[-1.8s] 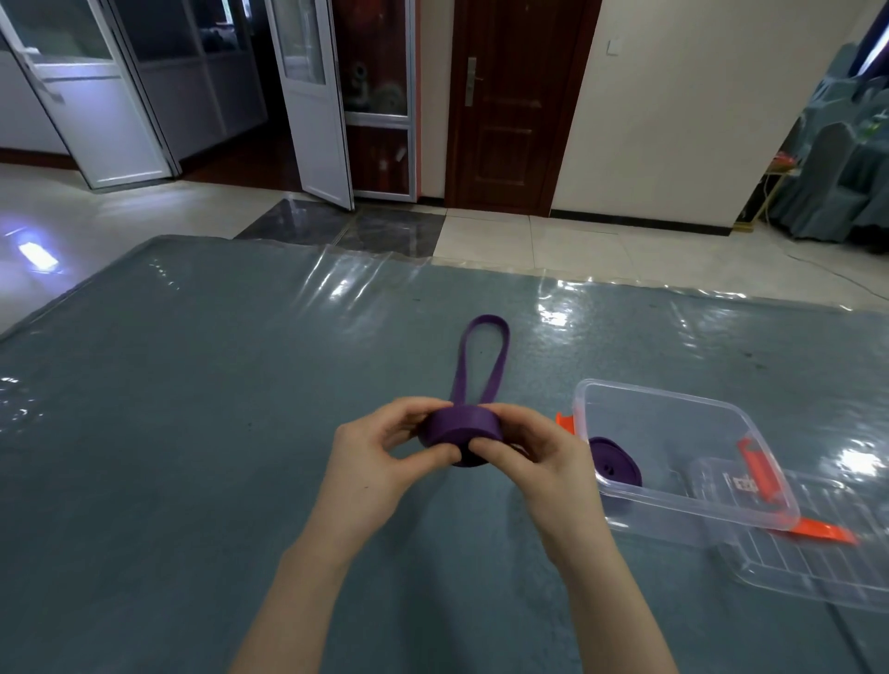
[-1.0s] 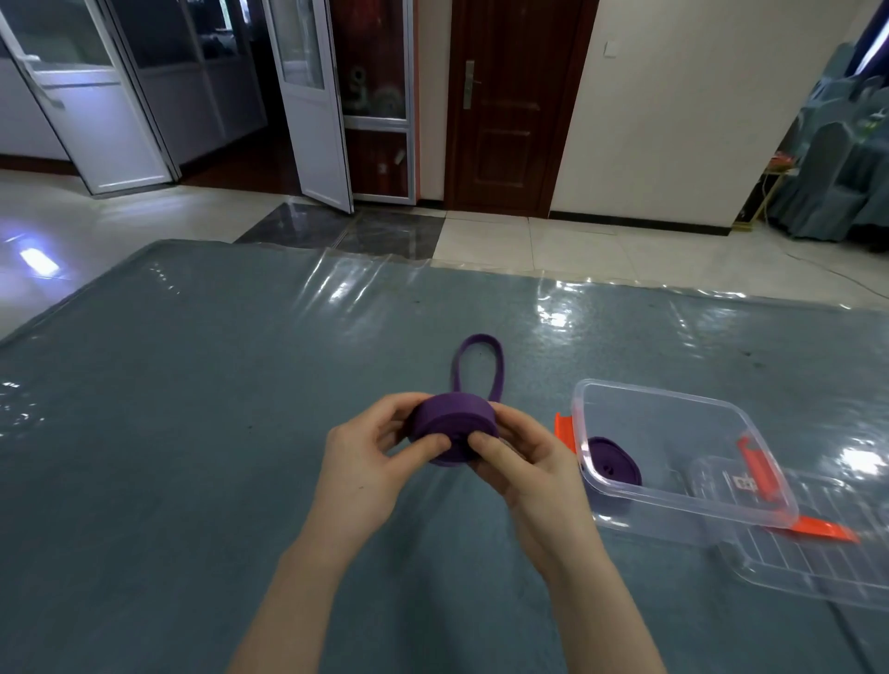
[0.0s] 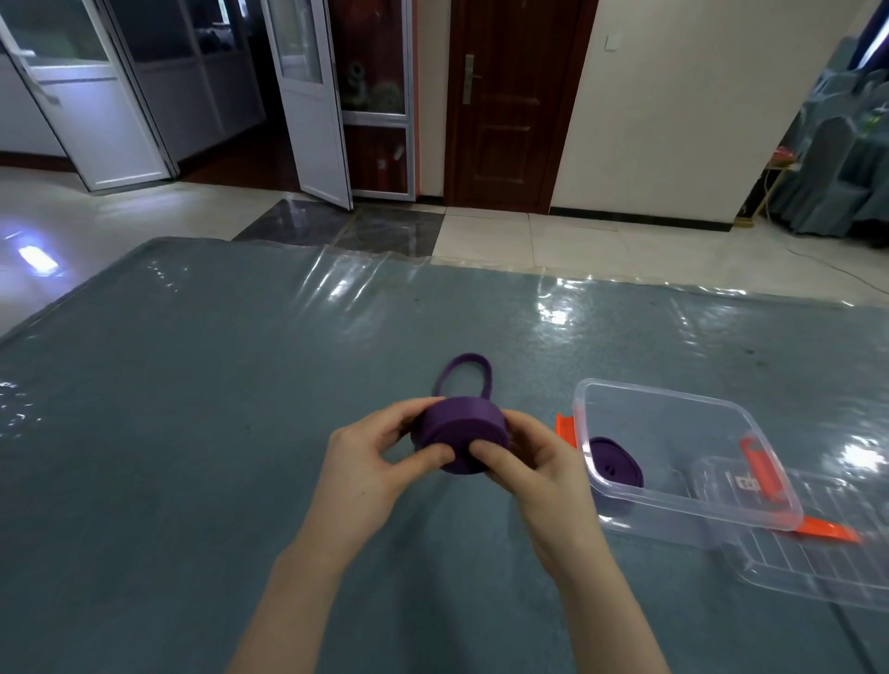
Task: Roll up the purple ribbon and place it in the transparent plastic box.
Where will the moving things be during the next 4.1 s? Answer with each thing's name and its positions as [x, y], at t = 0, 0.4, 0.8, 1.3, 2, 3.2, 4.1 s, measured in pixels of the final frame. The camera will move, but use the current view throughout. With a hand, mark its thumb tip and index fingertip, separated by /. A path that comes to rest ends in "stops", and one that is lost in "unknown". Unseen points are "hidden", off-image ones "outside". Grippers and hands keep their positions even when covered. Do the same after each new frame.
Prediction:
purple ribbon: [461, 434] [461, 453] [449, 445] [450, 438] [455, 470] [493, 220] [467, 365]
left hand: [453, 454]/[448, 405] [461, 465]/[460, 425] [443, 454]/[444, 418] [441, 455]/[440, 412] [448, 476]/[447, 437] [444, 214]/[443, 169] [439, 346]/[441, 320]
right hand: [470, 451]/[474, 418] [469, 460]/[465, 429] [468, 456]/[468, 411] [467, 452]/[469, 410] [465, 464]/[466, 437] [509, 205]/[513, 171] [503, 339]/[485, 340]

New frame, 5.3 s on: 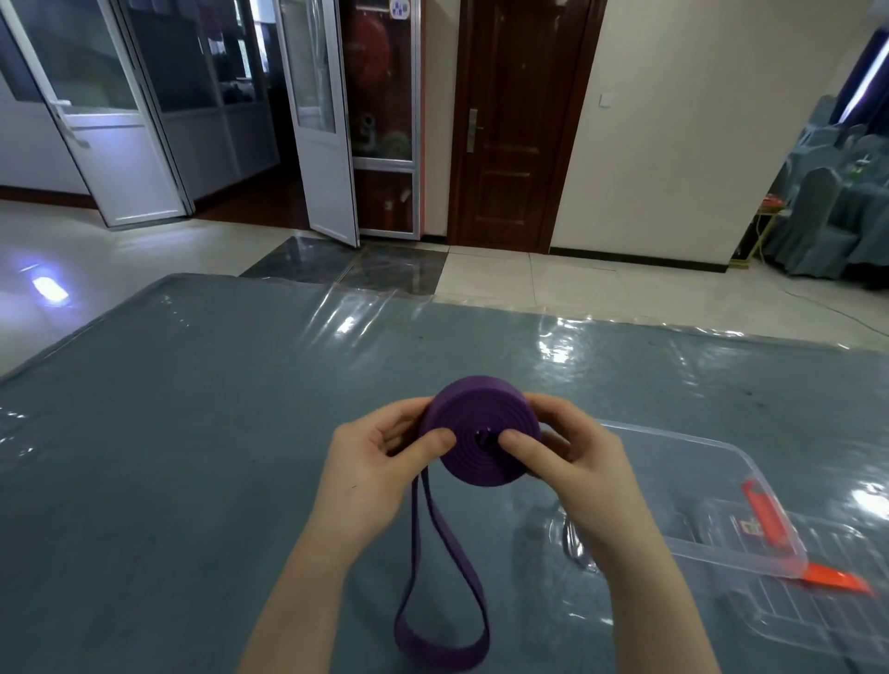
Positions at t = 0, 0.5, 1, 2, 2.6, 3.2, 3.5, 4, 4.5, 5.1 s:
purple ribbon: [482, 434] [484, 430] [490, 438] [474, 469] [478, 477] [483, 438] [482, 437] [475, 471] [481, 456] [479, 463]
left hand: [452, 436]/[454, 402] [453, 434]/[455, 406] [458, 440]/[460, 408] [433, 456]/[435, 435] [446, 474]/[448, 443] [432, 438]/[437, 421] [434, 436]/[435, 421] [442, 463]/[441, 436] [434, 447]/[444, 435] [436, 442]/[449, 429]
right hand: [505, 438]/[502, 404] [510, 424]/[507, 406] [510, 433]/[514, 418] [486, 465]/[488, 428] [489, 471]/[493, 432] [508, 438]/[515, 419] [509, 435]/[516, 418] [496, 447]/[492, 422] [515, 435]/[503, 431] [513, 439]/[501, 434]

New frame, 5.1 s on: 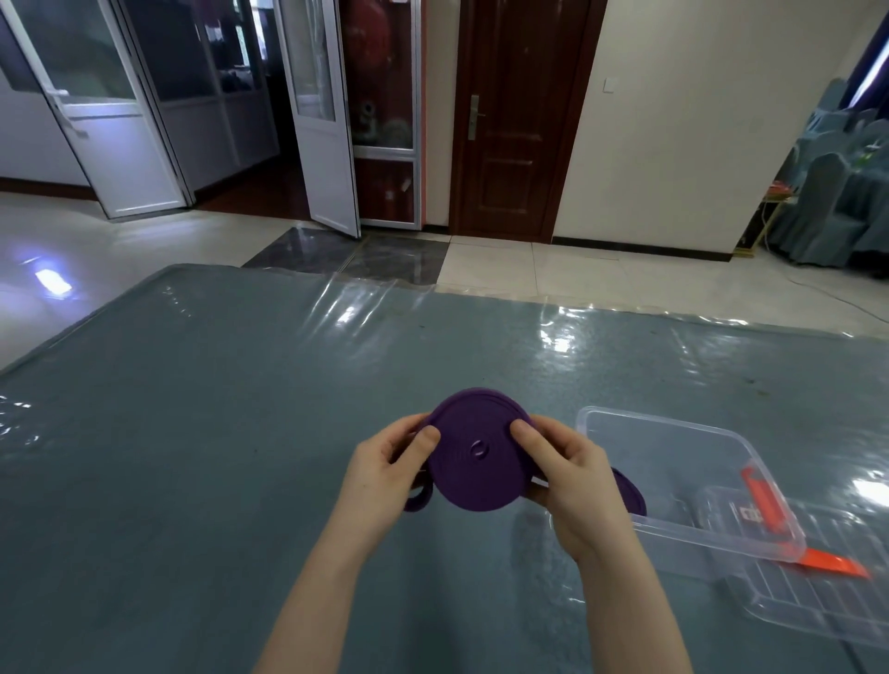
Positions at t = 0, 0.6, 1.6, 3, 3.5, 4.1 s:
purple ribbon: [478, 449] [544, 500] [628, 622] [712, 484] [666, 496] [668, 523]
left hand: [434, 428]/[447, 415] [513, 480]/[506, 432] [624, 613]/[616, 528] [690, 454]/[690, 444] [676, 469]/[673, 466] [638, 490]/[641, 473]
right hand: [511, 425]/[500, 420] [576, 466]/[561, 465] [648, 565]/[636, 568] [734, 507]/[732, 451] [679, 521]/[681, 458] [673, 540]/[671, 486]

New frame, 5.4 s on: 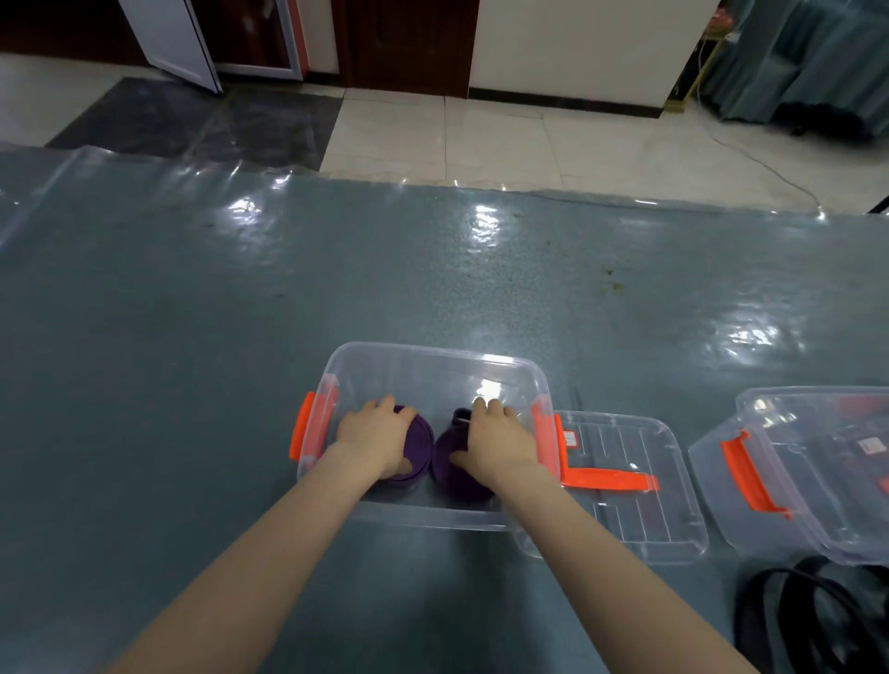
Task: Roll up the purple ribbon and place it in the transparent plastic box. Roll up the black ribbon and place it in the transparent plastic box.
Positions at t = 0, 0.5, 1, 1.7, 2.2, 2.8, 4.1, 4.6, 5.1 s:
wide black ribbon: [792, 621] [792, 621] [792, 621] [762, 607] [758, 568] [799, 322] [769, 332] [842, 261] outside
left hand: [408, 468]/[410, 410] [463, 567]/[471, 540] outside outside outside outside outside unknown
right hand: [450, 451]/[476, 407] [518, 543]/[522, 513] outside outside outside outside outside outside outside

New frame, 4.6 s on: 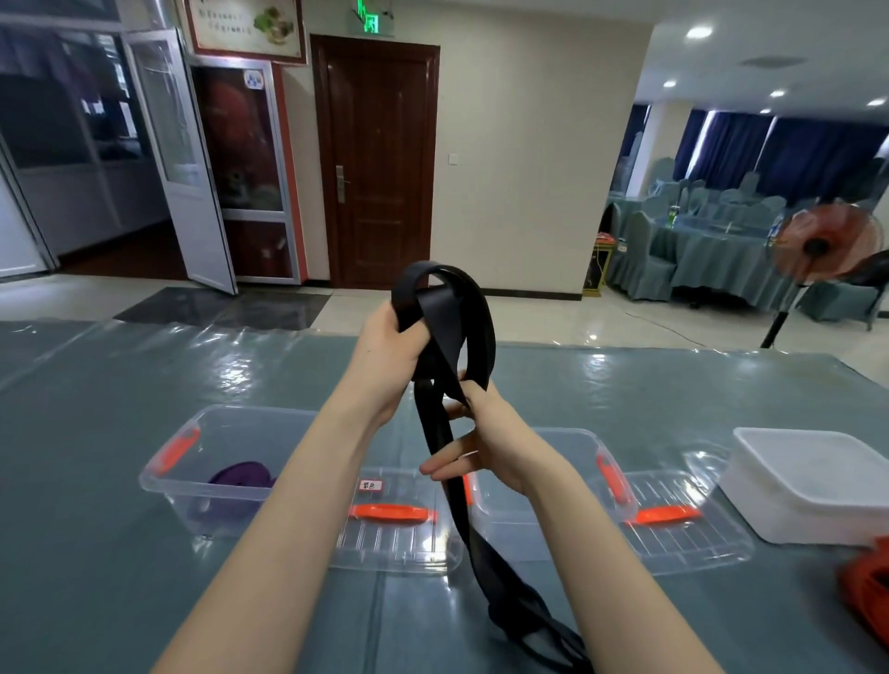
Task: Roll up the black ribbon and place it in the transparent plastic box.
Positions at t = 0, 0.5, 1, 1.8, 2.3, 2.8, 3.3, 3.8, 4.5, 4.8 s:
wide black ribbon: [442, 331] [425, 276] [406, 344] [410, 608] [464, 599] [479, 604] [445, 578] [345, 441] [373, 291] [387, 293]
thin black ribbon: [542, 632] [527, 594] [499, 603] outside outside outside [632, 672] stops
left hand: [437, 312]/[449, 292] [406, 275]/[407, 255] [386, 339]/[389, 322] [383, 635]/[373, 622] outside/[454, 621] [468, 640]/[430, 622] [425, 602]/[412, 602] [351, 411]/[338, 406] [361, 265]/[353, 250] [386, 289]/[379, 275]
right hand: [448, 376]/[440, 366] [464, 301]/[466, 293] [434, 354]/[446, 352] [493, 608]/[498, 588] [530, 655]/[537, 630] [674, 611]/[679, 611] outside/[468, 570] [383, 524]/[402, 506] [417, 318]/[418, 310] [428, 302]/[427, 298]

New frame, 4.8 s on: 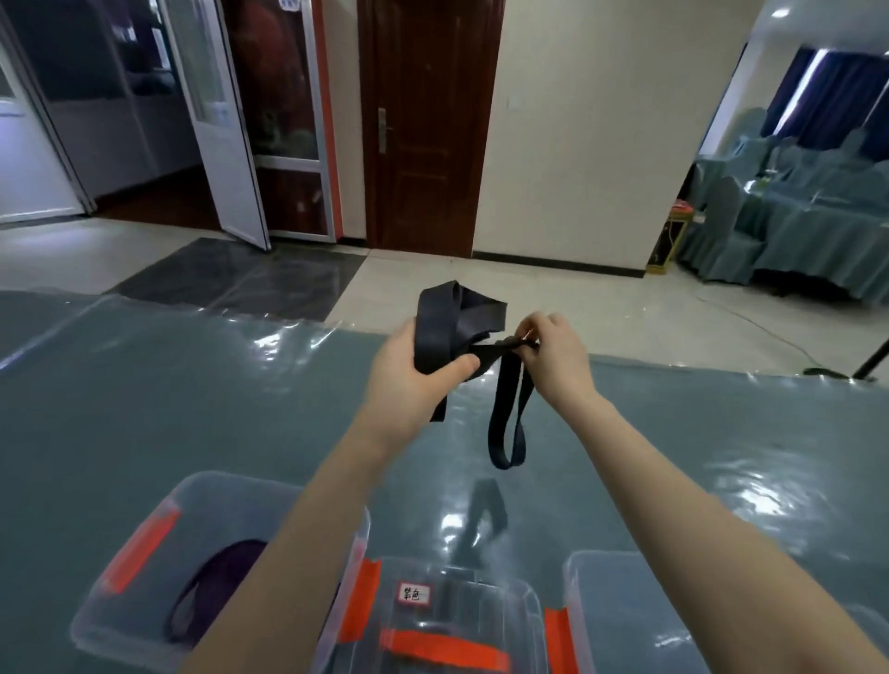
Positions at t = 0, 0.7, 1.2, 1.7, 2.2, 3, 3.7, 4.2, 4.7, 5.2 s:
wide black ribbon: [465, 345] [451, 604] outside outside outside hidden outside outside outside outside
left hand: [474, 358]/[462, 332] outside outside outside outside unknown
right hand: [521, 345]/[520, 338] outside/[476, 603] outside unknown

